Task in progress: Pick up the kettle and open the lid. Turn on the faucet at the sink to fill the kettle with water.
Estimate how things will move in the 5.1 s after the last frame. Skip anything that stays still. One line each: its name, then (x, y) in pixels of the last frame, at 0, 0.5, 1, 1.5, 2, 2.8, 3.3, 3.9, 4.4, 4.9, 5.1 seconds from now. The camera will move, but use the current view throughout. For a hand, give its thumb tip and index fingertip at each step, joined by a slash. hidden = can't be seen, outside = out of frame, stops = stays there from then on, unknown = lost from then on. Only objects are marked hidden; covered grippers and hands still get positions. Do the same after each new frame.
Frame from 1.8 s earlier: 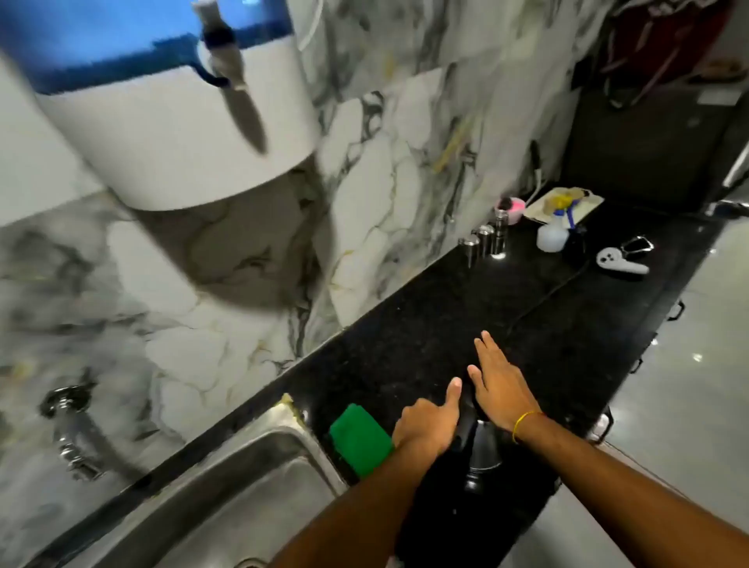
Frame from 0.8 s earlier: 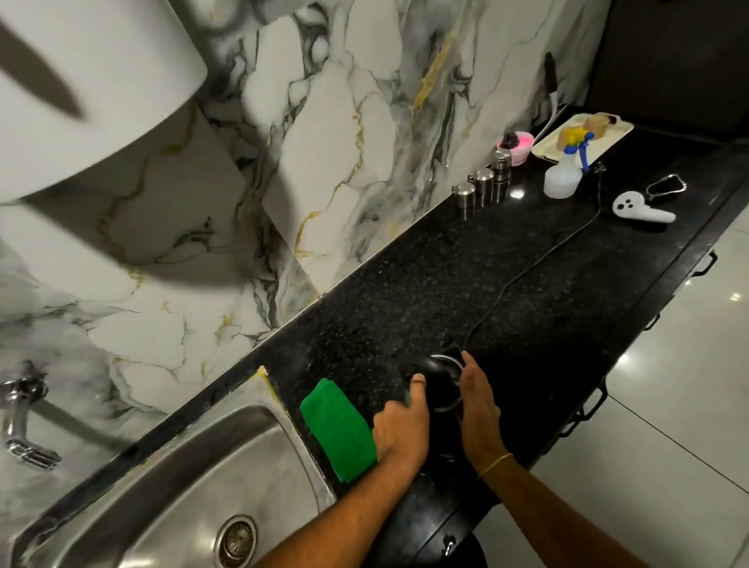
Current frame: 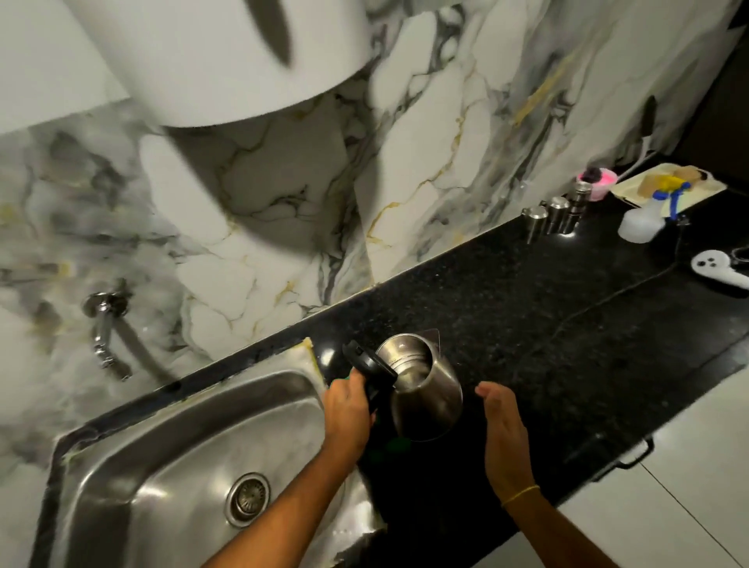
steel electric kettle with black lid: (418, 389) (232, 429) (140, 445) (140, 427) (152, 422) (150, 423) (146, 427) (150, 424) (157, 426) stops
left hand: (359, 397)/(359, 395) (175, 428)/(183, 439) (82, 437)/(102, 458) (75, 422)/(106, 441) (92, 417)/(111, 434) (84, 411)/(114, 434) (78, 412)/(108, 433) (76, 408)/(111, 429) (85, 410)/(118, 434) (92, 415)/(104, 438) (92, 418)/(107, 440)
right hand: (491, 392)/(476, 387) (301, 427)/(297, 435) (116, 361)/(113, 362) (129, 369)/(109, 372) (121, 374)/(103, 372) (129, 374)/(132, 357) (179, 437)/(184, 408) (148, 468)/(194, 394) (149, 477)/(200, 395) stops

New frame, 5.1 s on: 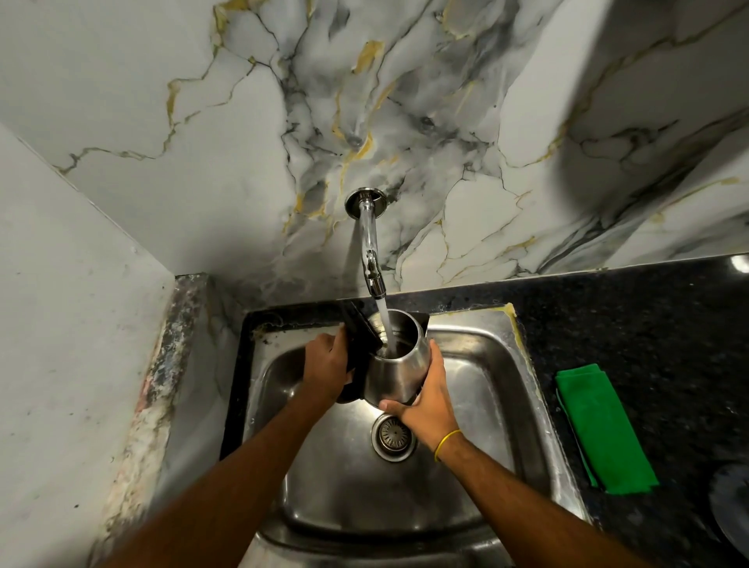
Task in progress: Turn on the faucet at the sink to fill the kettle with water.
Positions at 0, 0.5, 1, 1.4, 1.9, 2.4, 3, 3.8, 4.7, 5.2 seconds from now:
steel electric kettle with black lid: (393, 360) (394, 362) (394, 366) (395, 365) (394, 367) (394, 368) (395, 368) (395, 370) (393, 374) (394, 376)
left hand: (342, 326)/(348, 353) (343, 328)/(347, 355) (343, 331)/(349, 358) (343, 330)/(351, 356) (342, 331)/(351, 358) (346, 332)/(352, 361) (344, 333)/(352, 360) (345, 337)/(354, 364) stops
right hand: (375, 410)/(427, 338) (375, 412)/(426, 341) (376, 415)/(427, 346) (377, 414)/(426, 344) (377, 416)/(426, 346) (378, 417)/(428, 347) (378, 418)/(428, 348) (382, 422)/(429, 350) (377, 290)/(363, 287) (358, 285)/(380, 292)

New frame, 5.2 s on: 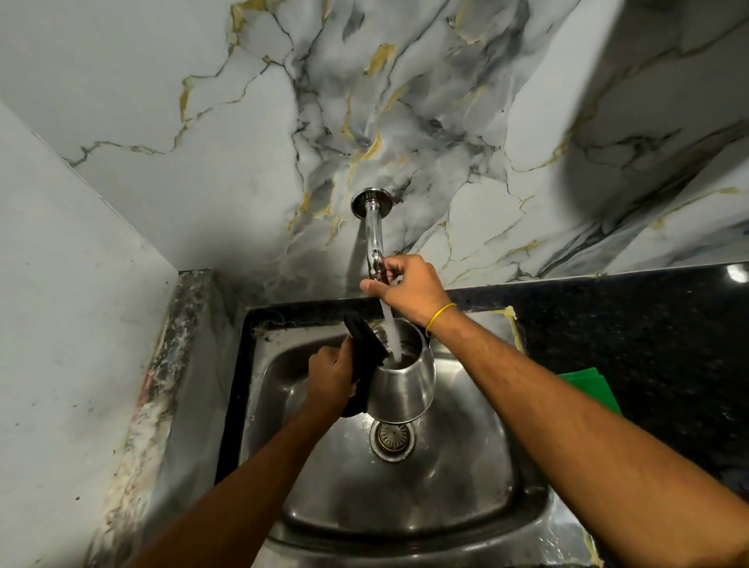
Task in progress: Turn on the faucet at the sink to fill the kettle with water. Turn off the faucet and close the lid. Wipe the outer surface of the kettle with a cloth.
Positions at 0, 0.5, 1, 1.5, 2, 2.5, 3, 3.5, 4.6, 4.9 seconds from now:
steel electric kettle with black lid: (397, 375) (395, 370) (407, 359) (426, 368) (491, 405) (594, 463) (713, 484) outside outside outside
green cloth: (594, 391) (594, 391) (594, 391) (594, 391) (594, 391) (594, 391) (594, 391) (594, 391) (607, 432) (675, 391)
left hand: (351, 336)/(355, 368) (350, 332)/(356, 365) (358, 320)/(358, 361) (378, 326)/(378, 367) (448, 353)/(436, 388) (583, 411)/(525, 453) (704, 449)/(636, 485) (747, 513)/(683, 553) (724, 552)/outside (721, 536)/outside
right hand: (363, 284)/(385, 291) (381, 282)/(364, 275) (385, 281)/(362, 277) (393, 274)/(415, 291) (521, 325)/(509, 336) (639, 375)/(585, 386) (708, 442)/(694, 407) (744, 501)/(726, 468) (618, 443)/(611, 417) (691, 408)/(668, 383)

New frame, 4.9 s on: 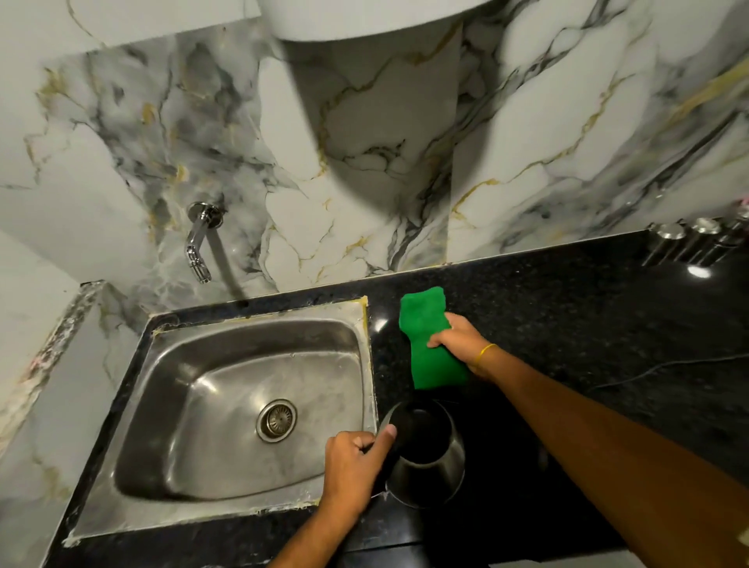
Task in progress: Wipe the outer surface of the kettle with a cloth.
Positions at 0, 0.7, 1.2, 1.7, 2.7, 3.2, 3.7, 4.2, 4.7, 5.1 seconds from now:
steel electric kettle with black lid: (421, 452) (436, 405) (426, 395) (423, 392) (427, 391) (421, 386) (409, 386) stops
green cloth: (429, 338) (522, 392) (497, 404) (487, 381) (423, 428) (417, 424) (465, 402) (446, 416) (448, 390) (429, 438)
left hand: (394, 428)/(363, 469) (408, 374)/(386, 410) (418, 387)/(388, 399) (394, 412)/(395, 397) (390, 413)/(397, 402) (371, 388)/(381, 383) (372, 362)/(380, 360) (376, 342)/(385, 344) (391, 334)/(401, 336) (416, 334)/(422, 336)
right hand: (435, 349)/(428, 333) (517, 396)/(537, 373) (495, 405)/(517, 385) (460, 402)/(485, 388) (431, 464)/(429, 433) (420, 465)/(413, 429) (454, 425)/(463, 402) (438, 438)/(458, 411) (430, 430)/(436, 396) (423, 455)/(435, 432)

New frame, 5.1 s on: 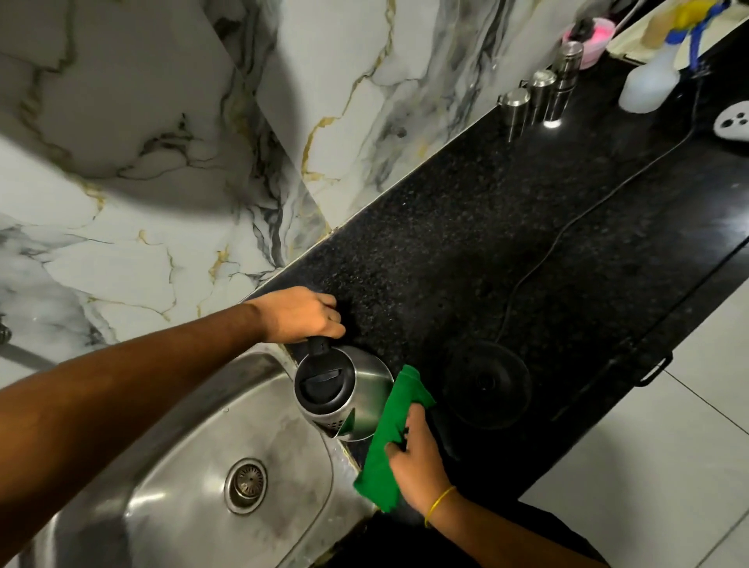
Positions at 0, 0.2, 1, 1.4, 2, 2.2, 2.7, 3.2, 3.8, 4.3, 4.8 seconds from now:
steel electric kettle with black lid: (341, 390) (338, 388) (328, 386) (323, 386) (324, 387) (320, 387) (323, 387) (320, 387) (327, 381) (346, 362) (352, 365)
green cloth: (391, 438) (388, 424) (388, 391) (360, 359) (365, 341) (349, 354) (381, 377) (359, 396) (367, 375) (397, 373) (405, 373)
left hand: (326, 333)/(333, 333) (335, 324)/(335, 327) (340, 320)/(343, 322) (345, 325)/(349, 322) (339, 313)/(358, 304) (336, 314)/(358, 302) (332, 315)/(355, 303) (341, 317)/(355, 303) (322, 318)/(323, 308) (297, 340)/(293, 330) (299, 377)/(288, 366)
right hand: (396, 453)/(395, 425) (393, 433)/(397, 412) (391, 410)/(384, 381) (369, 412)/(349, 371) (376, 378)/(358, 347) (362, 414)/(331, 373) (390, 400)/(379, 365) (359, 453)/(344, 426) (360, 426)/(354, 397) (387, 389)/(397, 363) (377, 411)/(389, 394)

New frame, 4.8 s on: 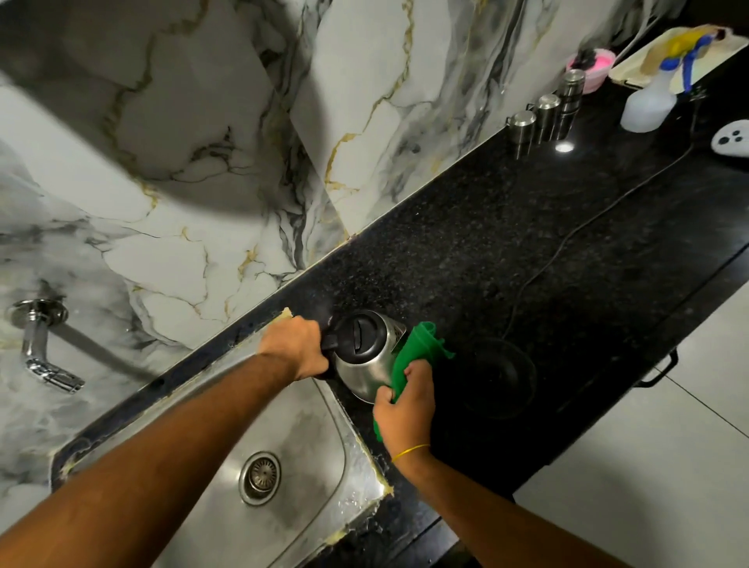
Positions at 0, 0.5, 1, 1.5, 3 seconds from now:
steel electric kettle with black lid: (366, 353) (362, 361) (340, 378) (298, 410) (497, 358)
green cloth: (415, 361) (399, 355) (418, 421) (402, 409) (410, 368)
left hand: (318, 360)/(307, 351) (340, 402)/(336, 399) (313, 422)/(311, 421) (255, 480)/(235, 472) (480, 402)/(463, 400)
right hand: (388, 395)/(400, 378) (378, 389)/(382, 371) (429, 414)/(410, 395) (410, 393)/(403, 365) (540, 386)/(493, 318)

